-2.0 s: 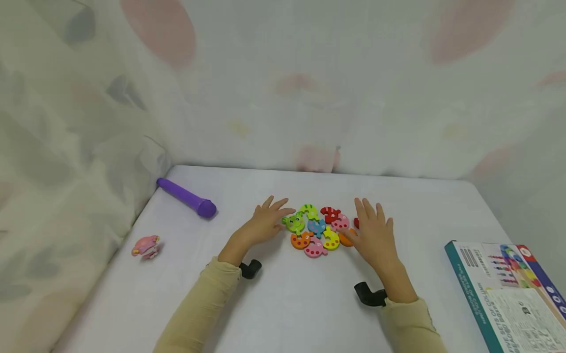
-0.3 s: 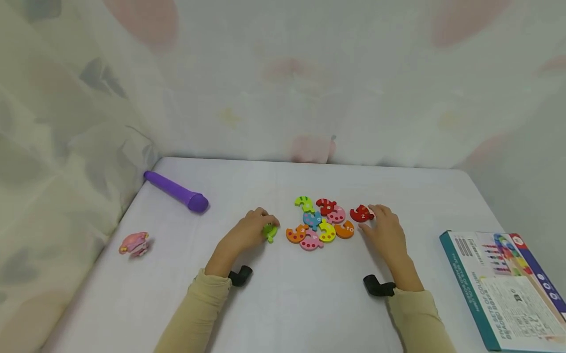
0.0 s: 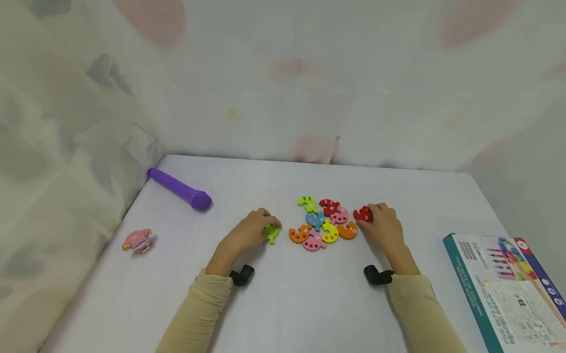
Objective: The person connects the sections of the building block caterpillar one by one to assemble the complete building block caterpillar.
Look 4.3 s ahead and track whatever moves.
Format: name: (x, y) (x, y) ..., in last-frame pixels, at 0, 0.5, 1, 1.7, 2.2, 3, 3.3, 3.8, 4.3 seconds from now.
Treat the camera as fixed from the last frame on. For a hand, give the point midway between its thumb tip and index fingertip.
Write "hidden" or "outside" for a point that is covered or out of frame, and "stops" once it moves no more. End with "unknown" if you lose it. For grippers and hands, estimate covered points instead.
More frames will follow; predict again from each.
red number 2 block: (363, 215) (342, 221) (280, 245) (274, 244) stops
orange spotted number 3 block: (299, 234) (299, 234) (299, 234) (299, 234) (299, 234) (295, 234) (295, 234) (290, 250) (288, 249)
right hand: (358, 216) (332, 222) (273, 246) (267, 245) (269, 244) (290, 234) (291, 232) (280, 250) (279, 252)

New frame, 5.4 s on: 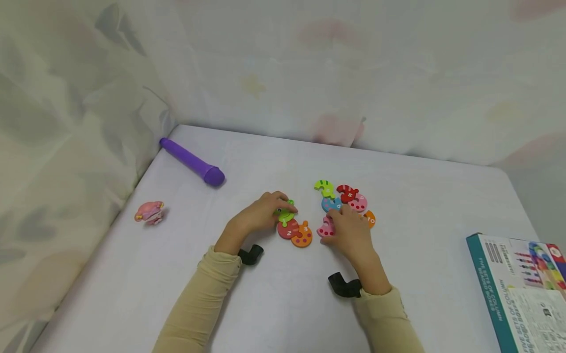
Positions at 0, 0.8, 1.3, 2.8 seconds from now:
pink number 4 block: (326, 227) (315, 220) (310, 223) (309, 223)
right hand: (319, 231) (304, 221) (299, 224) (342, 221)

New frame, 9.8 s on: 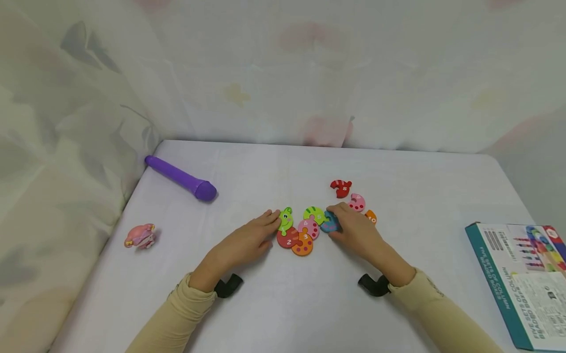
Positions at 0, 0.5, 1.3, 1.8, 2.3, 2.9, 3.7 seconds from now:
right hand: (321, 224) (320, 223) (348, 233) (342, 232) (337, 231) (358, 204) (331, 190)

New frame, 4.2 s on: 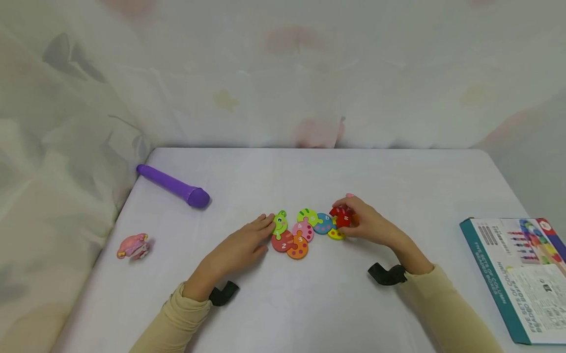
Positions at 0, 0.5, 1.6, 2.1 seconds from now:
right hand: (331, 219) (332, 217) (342, 197) (342, 193)

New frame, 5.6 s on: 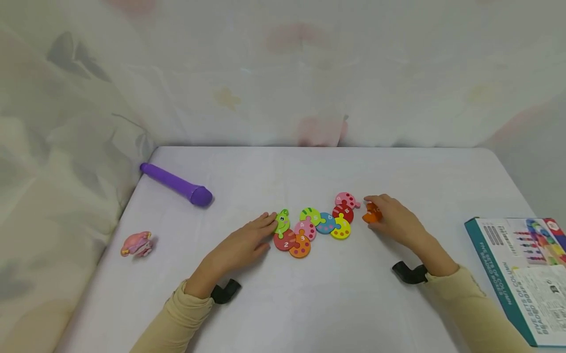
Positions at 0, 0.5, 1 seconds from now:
orange number 10 tail block: (372, 213) (366, 204) (362, 203)
right hand: (362, 216) (355, 204) (351, 204)

